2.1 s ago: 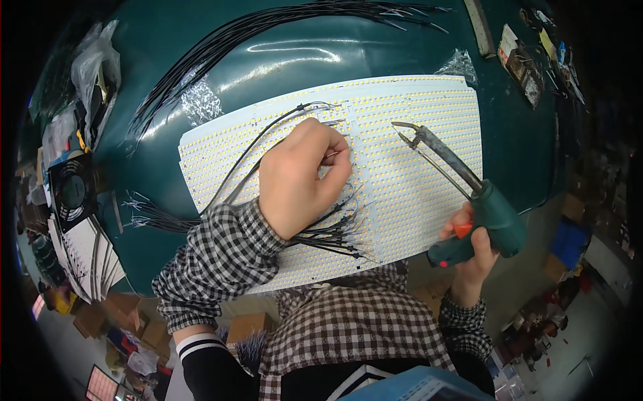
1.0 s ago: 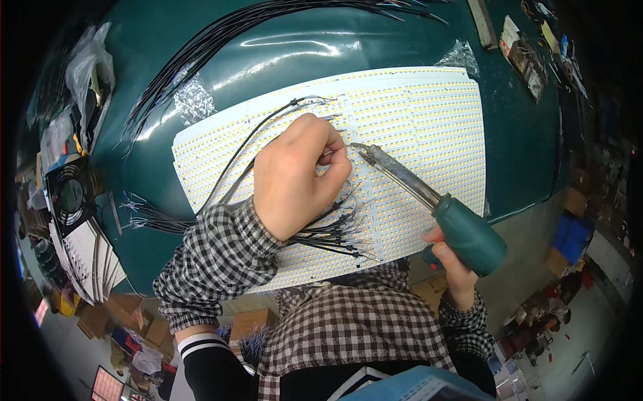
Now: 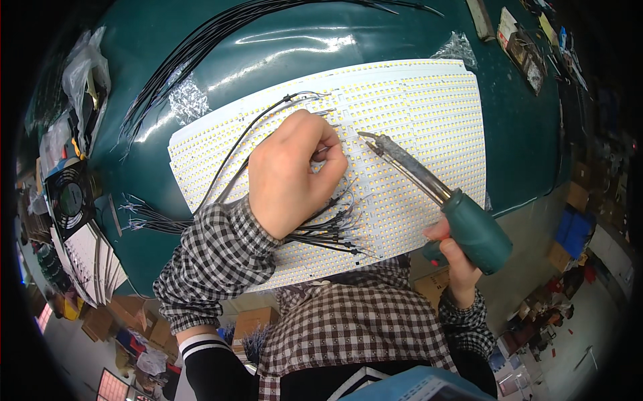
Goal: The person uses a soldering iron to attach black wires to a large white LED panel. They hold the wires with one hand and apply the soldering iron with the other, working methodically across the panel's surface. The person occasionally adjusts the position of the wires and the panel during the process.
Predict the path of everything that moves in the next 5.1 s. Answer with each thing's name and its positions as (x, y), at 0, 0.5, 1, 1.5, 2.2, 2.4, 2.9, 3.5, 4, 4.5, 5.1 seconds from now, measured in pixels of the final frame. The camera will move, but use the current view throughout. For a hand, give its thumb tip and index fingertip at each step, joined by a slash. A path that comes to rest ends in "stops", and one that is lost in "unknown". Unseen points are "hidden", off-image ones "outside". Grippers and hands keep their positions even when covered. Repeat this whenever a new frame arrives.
green soldering gun: (467, 219) (487, 174) (484, 155) (469, 149) (459, 139) (465, 138) (473, 133) (494, 129) (499, 161) (494, 174) (488, 179)
bunch of black wires: (236, 178) (378, 255) (378, 255) (378, 255) (213, 135) (219, 126) (218, 128) (199, 180) (196, 167) (203, 169) (212, 166)
left hand: (332, 147)/(329, 144) (296, 133)/(284, 117) (271, 114)/(263, 103) (289, 114)/(285, 109) (337, 94)/(334, 83) (345, 88)/(341, 80) (348, 89)/(344, 82) (302, 133)/(302, 115) (300, 128)/(297, 119) (309, 127)/(300, 121) (313, 123)/(307, 120)
right hand: (441, 243)/(436, 221) (480, 183)/(474, 169) (487, 172)/(468, 151) (455, 147)/(444, 134) (503, 114)/(479, 102) (511, 115)/(485, 105) (514, 110)/(489, 100) (503, 132)/(475, 119) (500, 179)/(472, 153) (491, 198)/(464, 169) (474, 206)/(457, 180)

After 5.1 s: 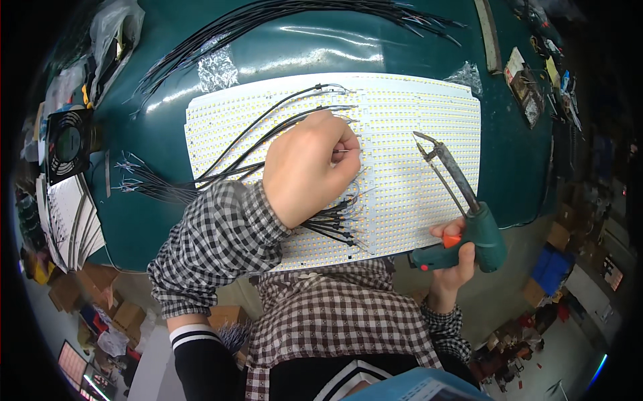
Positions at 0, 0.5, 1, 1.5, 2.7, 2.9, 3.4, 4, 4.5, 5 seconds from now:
green soldering gun: (482, 227) (467, 232) (454, 234) (449, 232) (461, 234) (473, 234) (447, 199) (474, 202) (490, 210) (477, 226)
bunch of black wires: (239, 168) (242, 163) (243, 163) (244, 162) (240, 162) (219, 173) (219, 173) (209, 170) (229, 170) (230, 173)
left hand: (351, 152)/(346, 148) (347, 151)/(344, 144) (348, 150)/(343, 144) (349, 149)/(345, 143) (346, 149)/(344, 143) (342, 163)/(343, 147) (305, 150)/(300, 146) (326, 146)/(325, 139) (345, 150)/(345, 144) (344, 151)/(342, 147)
right hand: (468, 247)/(456, 222) (448, 252)/(444, 222) (427, 254)/(426, 233) (425, 249)/(424, 235) (436, 250)/(440, 219) (452, 248)/(447, 218) (434, 210)/(445, 188) (461, 218)/(445, 189) (478, 232)/(459, 208) (458, 247)/(456, 210)

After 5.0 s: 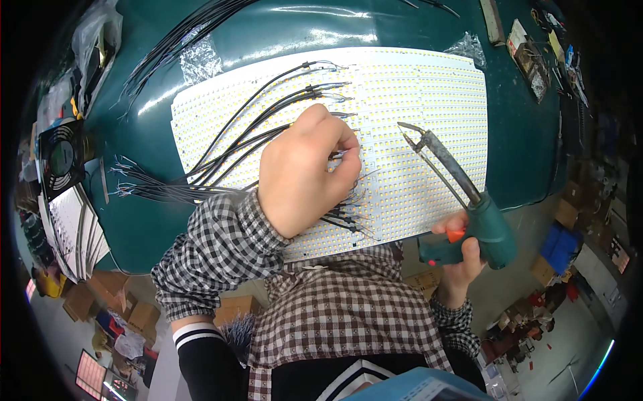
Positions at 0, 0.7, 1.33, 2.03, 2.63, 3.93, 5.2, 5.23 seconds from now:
green soldering gun: (487, 220) (461, 231) (455, 231) (462, 230) (476, 229) (478, 230) (449, 238) (449, 238)
bunch of black wires: (233, 178) (235, 178) (235, 177) (237, 177) (231, 190) (237, 190) stops
left hand: (348, 151)/(345, 147) (345, 152)/(343, 149) (345, 151)/(343, 148) (347, 152)/(343, 149) (341, 192)/(340, 177) (344, 160)/(342, 153) (345, 163)/(343, 161) (345, 163)/(343, 161)
right hand: (469, 241)/(466, 202) (438, 249)/(433, 231) (418, 251)/(432, 224) (431, 249)/(435, 229) (453, 247)/(450, 216) (455, 250)/(452, 217) (413, 257)/(423, 240) (413, 257)/(423, 240)

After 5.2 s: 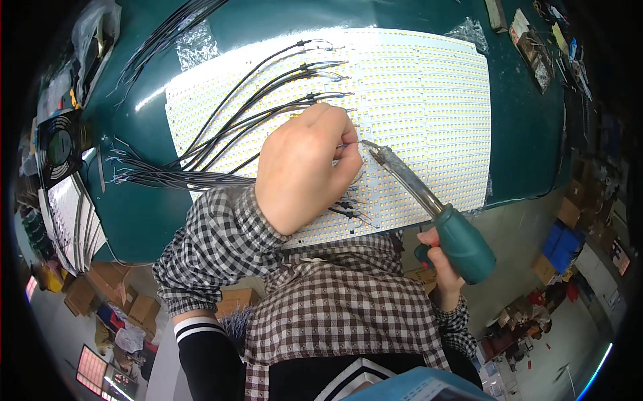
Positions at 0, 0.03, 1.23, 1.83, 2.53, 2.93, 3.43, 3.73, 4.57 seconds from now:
green soldering gun: (455, 230) (455, 229) (477, 224) (481, 227) (482, 229) (483, 231) (475, 236) (463, 239) (454, 237)
bunch of black wires: (236, 178) (236, 178) (231, 180) (223, 180) (230, 180) (231, 178) stops
left hand: (345, 146)/(343, 143) (345, 146)/(343, 143) (344, 178)/(342, 164) (329, 165)/(330, 151) (337, 158)/(337, 152) (345, 156)/(341, 152) stops
right hand: (417, 249)/(427, 232) (417, 249)/(427, 231) (453, 244)/(451, 210) (459, 246)/(455, 212) (457, 249)/(454, 216) (458, 252)/(454, 223) (451, 256)/(448, 221) (430, 258)/(437, 234) (420, 254)/(425, 241)

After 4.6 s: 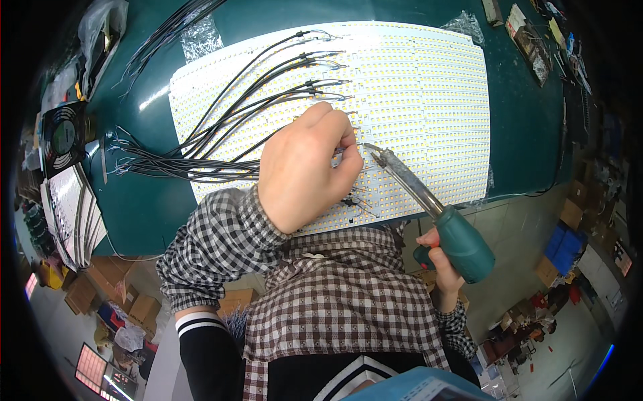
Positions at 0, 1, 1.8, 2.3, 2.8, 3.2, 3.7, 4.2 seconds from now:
green soldering gun: (455, 232) (452, 230) (462, 231) (476, 221) (477, 225) (478, 233) (467, 242) (456, 242)
bunch of black wires: (238, 168) (240, 168) (241, 169) (235, 169) (243, 172) (246, 170) stops
left hand: (346, 147)/(341, 144) (347, 147)/(340, 144) (348, 148)/(341, 144) (330, 170)/(330, 161) (344, 164)/(348, 159) (350, 164)/(346, 161) (351, 164)/(349, 163) (352, 164)/(351, 164)
right hand: (421, 249)/(426, 236) (418, 248)/(424, 235) (432, 248)/(433, 231) (453, 240)/(451, 207) (454, 242)/(452, 210) (455, 249)/(451, 221) (439, 258)/(440, 233) (422, 259)/(429, 244)

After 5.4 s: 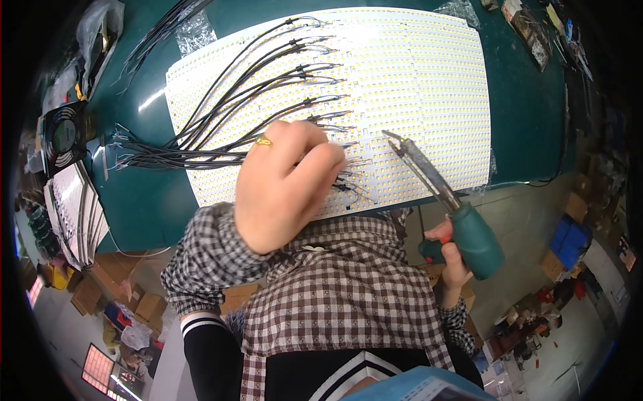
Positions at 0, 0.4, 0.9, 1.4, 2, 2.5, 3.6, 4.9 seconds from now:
green soldering gun: (470, 229) (472, 214) (476, 218) (477, 223) (461, 224) (451, 230) (460, 225) (471, 219)
left hand: (334, 160)/(332, 155) (328, 161)/(334, 148) (344, 152)/(342, 146) (343, 153)/(338, 149) (336, 148)/(329, 144) (339, 152)/(332, 148) (331, 159)/(324, 155) (318, 162)/(320, 154)
right hand: (439, 243)/(440, 220) (444, 233)/(445, 199) (450, 234)/(448, 202) (451, 241)/(451, 206) (429, 243)/(437, 216) (415, 246)/(423, 233) (430, 240)/(429, 223) (446, 236)/(446, 203)

